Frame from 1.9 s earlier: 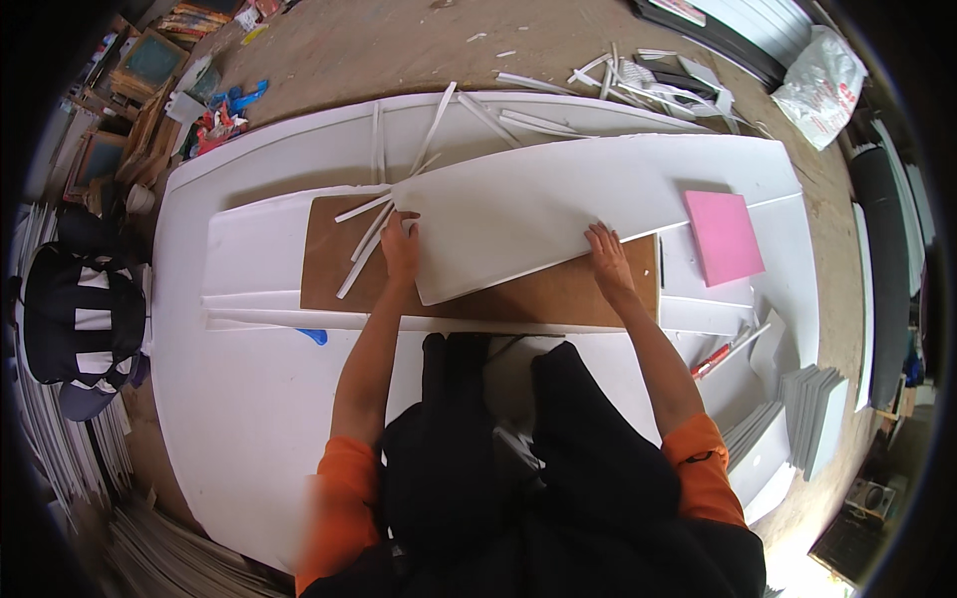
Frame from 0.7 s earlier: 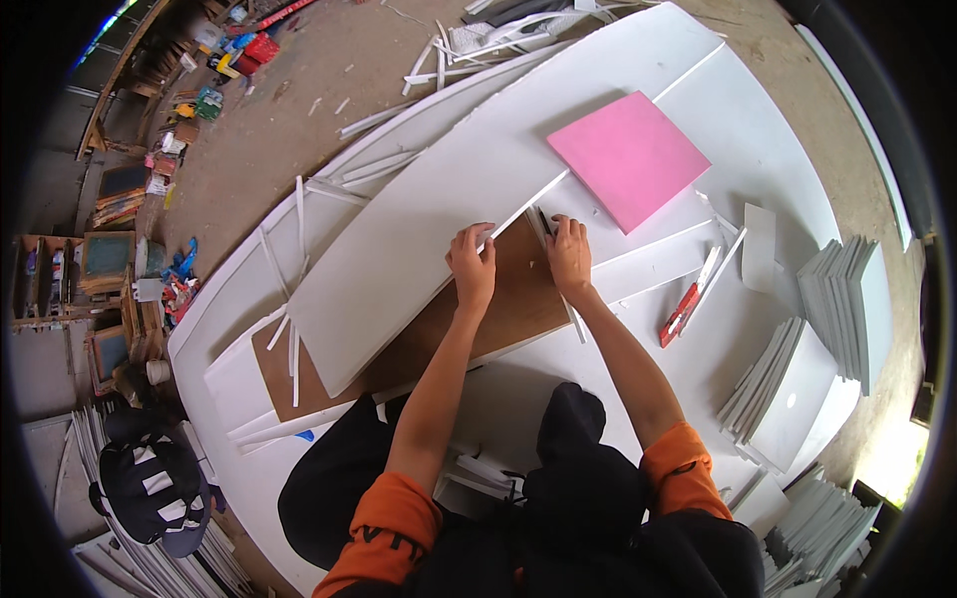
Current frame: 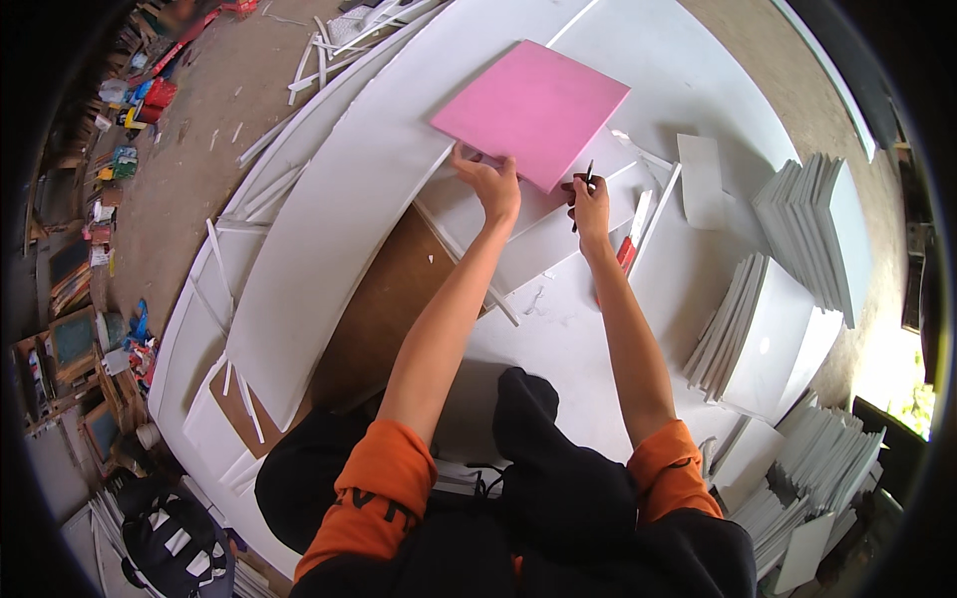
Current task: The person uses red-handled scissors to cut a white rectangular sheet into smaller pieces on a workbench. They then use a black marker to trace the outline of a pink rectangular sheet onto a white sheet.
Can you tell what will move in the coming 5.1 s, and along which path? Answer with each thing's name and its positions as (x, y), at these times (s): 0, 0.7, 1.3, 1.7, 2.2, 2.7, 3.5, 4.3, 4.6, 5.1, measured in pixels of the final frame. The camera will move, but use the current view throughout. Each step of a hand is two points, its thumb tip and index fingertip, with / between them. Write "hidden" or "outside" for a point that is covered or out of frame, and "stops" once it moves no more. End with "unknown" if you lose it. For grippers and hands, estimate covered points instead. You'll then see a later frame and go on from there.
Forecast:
pink rectangular sheet: (531, 114) (198, 252) (317, 289) (304, 310) (314, 335) (289, 338) (282, 337) (290, 349) stops
black marker pen: (582, 196) (368, 174) (376, 260) (328, 225) (321, 254) (292, 267) (282, 269) (290, 284) stops
long white sheet: (374, 172) (374, 172) (404, 148) (380, 180) (365, 204) (325, 223) (311, 251) stops
left hand: (512, 157)/(463, 139) (179, 374)/(142, 356) (266, 363)/(268, 363) (246, 356)/(230, 354) (269, 375)/(244, 376) (247, 375)/(228, 367) (274, 388)/(245, 381) (273, 398)/(267, 396) (262, 390)/(247, 393) (259, 385)/(246, 388)
right hand: (577, 177)/(577, 181) (321, 139)/(352, 130) (351, 267)/(373, 241) (325, 253)/(326, 214) (327, 285)/(315, 244) (297, 297)/(287, 256) (286, 299)/(279, 258) (295, 312)/(286, 273) stops

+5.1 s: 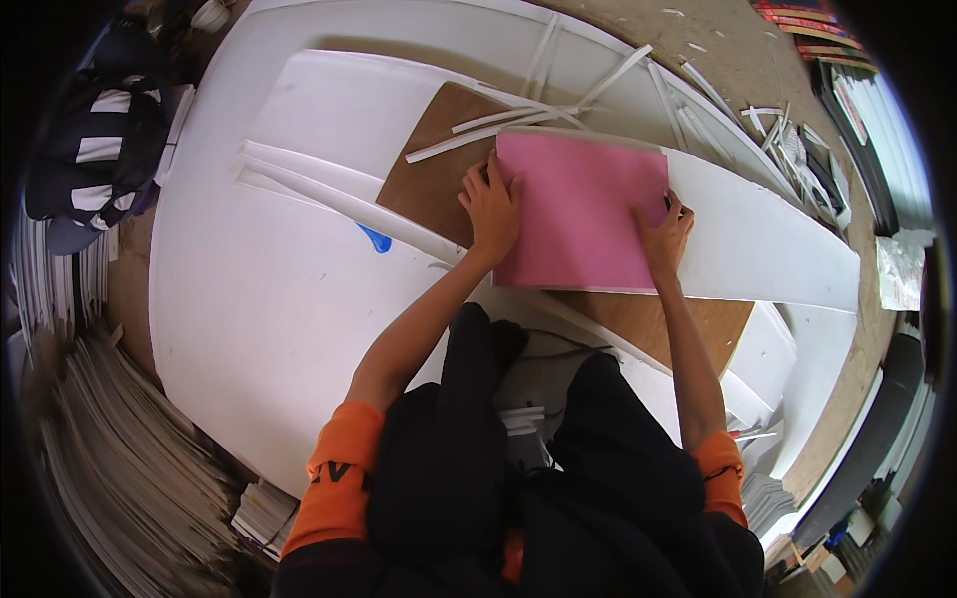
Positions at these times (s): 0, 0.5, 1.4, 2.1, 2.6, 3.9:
black marker pen: (668, 203) (676, 209) (680, 209) (679, 230) stops
left hand: (520, 179)/(494, 153) (509, 211)/(498, 161) (520, 228)/(505, 165) (514, 232)/(505, 182) (518, 246)/(505, 182) (522, 244)/(502, 186)
right hand: (635, 210)/(670, 191) (646, 210)/(675, 191) (652, 214)/(675, 195) (659, 241)/(675, 213) stops

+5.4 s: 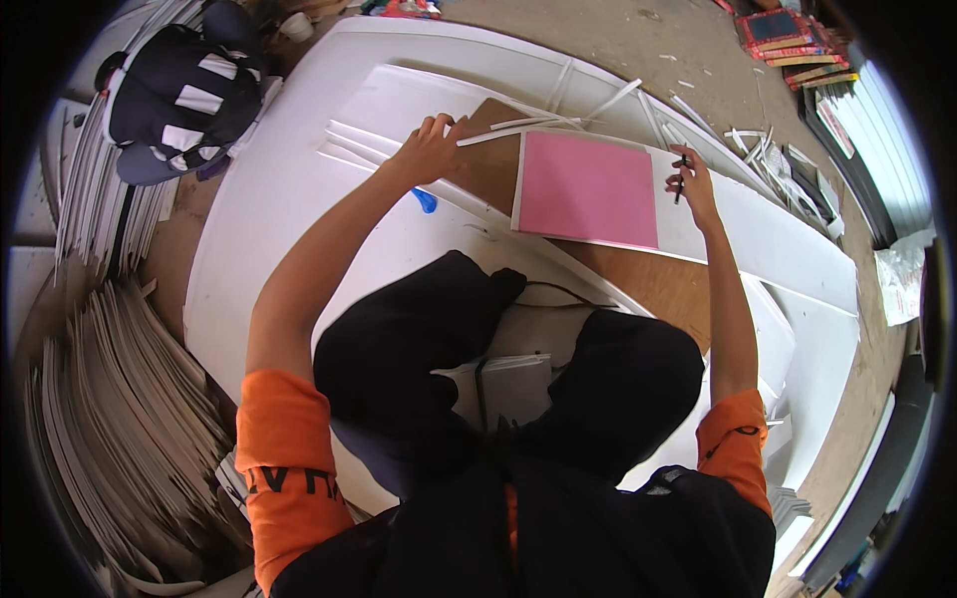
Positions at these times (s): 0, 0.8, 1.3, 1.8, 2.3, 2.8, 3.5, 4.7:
black marker pen: (680, 179) (665, 208) (668, 208) (668, 209) (667, 208) (670, 209) (556, 177) (519, 215)
left hand: (458, 166)/(465, 117) (535, 243)/(524, 216) (529, 243)/(524, 214) (534, 233)/(522, 215) (534, 234)/(519, 214) (535, 235)/(521, 218) (533, 229)/(502, 219) (536, 230)/(510, 226)
right hand: (682, 167)/(673, 148) (639, 221)/(656, 205) (640, 217)/(657, 203) (637, 219)/(656, 203) (635, 220)/(654, 204) (641, 218)/(654, 205) (553, 167)/(544, 159) (520, 228)/(521, 216)

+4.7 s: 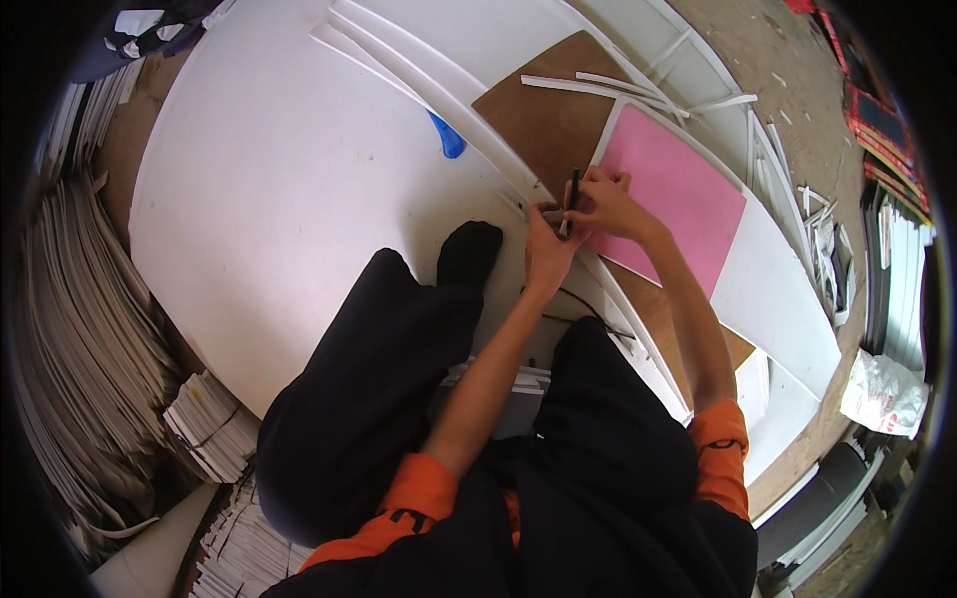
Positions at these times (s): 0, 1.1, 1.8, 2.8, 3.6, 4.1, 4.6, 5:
black marker pen: (571, 199) (584, 169) (596, 146) (609, 116) (625, 91) (756, 184) (708, 293) (705, 293)
left hand: (587, 230)/(555, 208) (587, 217)/(563, 193) (605, 189)/(580, 158) (616, 151)/(588, 122) (614, 155)/(590, 120) (607, 147)/(582, 110) (597, 142)/(598, 122) (684, 210)/(702, 191)
right hand: (568, 219)/(572, 199) (584, 180)/(590, 166) (593, 160)/(599, 148) (605, 130)/(610, 123) (615, 98)/(621, 94) (745, 172)/(751, 171) (698, 287)/(712, 279) (696, 287)/(709, 280)

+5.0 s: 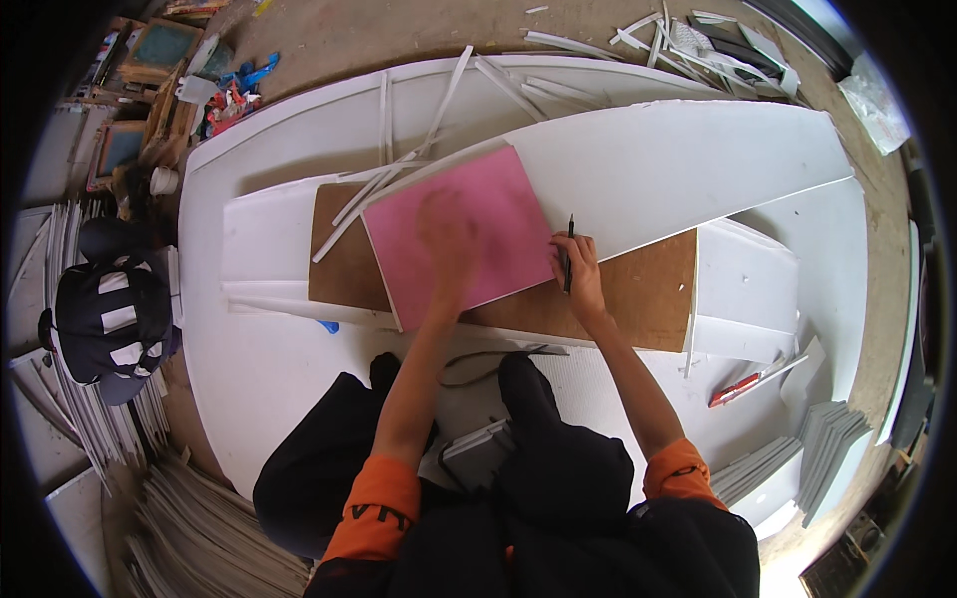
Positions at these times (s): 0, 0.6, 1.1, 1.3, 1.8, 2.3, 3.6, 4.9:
black marker pen: (568, 253) (548, 177) (535, 168) (538, 171) (556, 219) (566, 247) (575, 253) (554, 251)
left hand: (472, 222)/(462, 197) (525, 209)/(514, 175) (524, 210)/(513, 176) (525, 209)/(515, 177) (526, 212)/(519, 182) (535, 214)/(521, 184) (453, 248)/(403, 239) (433, 248)/(374, 247)
right hand: (557, 257)/(556, 241) (538, 169)/(543, 165) (526, 161)/(531, 158) (526, 166)/(533, 162) (546, 216)/(552, 211) (556, 241)/(563, 237) (557, 265)/(558, 238) (539, 268)/(545, 239)

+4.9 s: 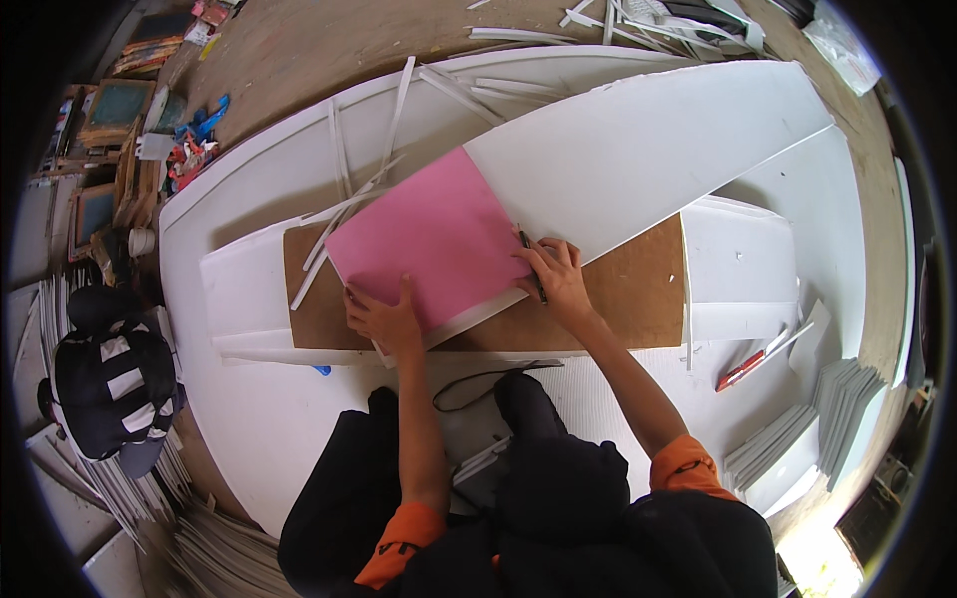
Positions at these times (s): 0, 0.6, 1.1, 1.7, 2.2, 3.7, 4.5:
black marker pen: (531, 263) (527, 263) (527, 264) (540, 196) (493, 163) (499, 204) (521, 206)
left hand: (408, 277)/(348, 286) (402, 274)/(346, 284) (402, 276)/(346, 283) (458, 230)/(420, 204) (487, 195)/(468, 165) (388, 305)/(346, 298) (403, 305)/(357, 295)
right hand: (518, 283)/(519, 252) (514, 281)/(516, 255) (513, 282)/(517, 254) (527, 191)/(526, 176) (483, 161)/(486, 153) (482, 215)/(482, 186) (502, 209)/(502, 186)

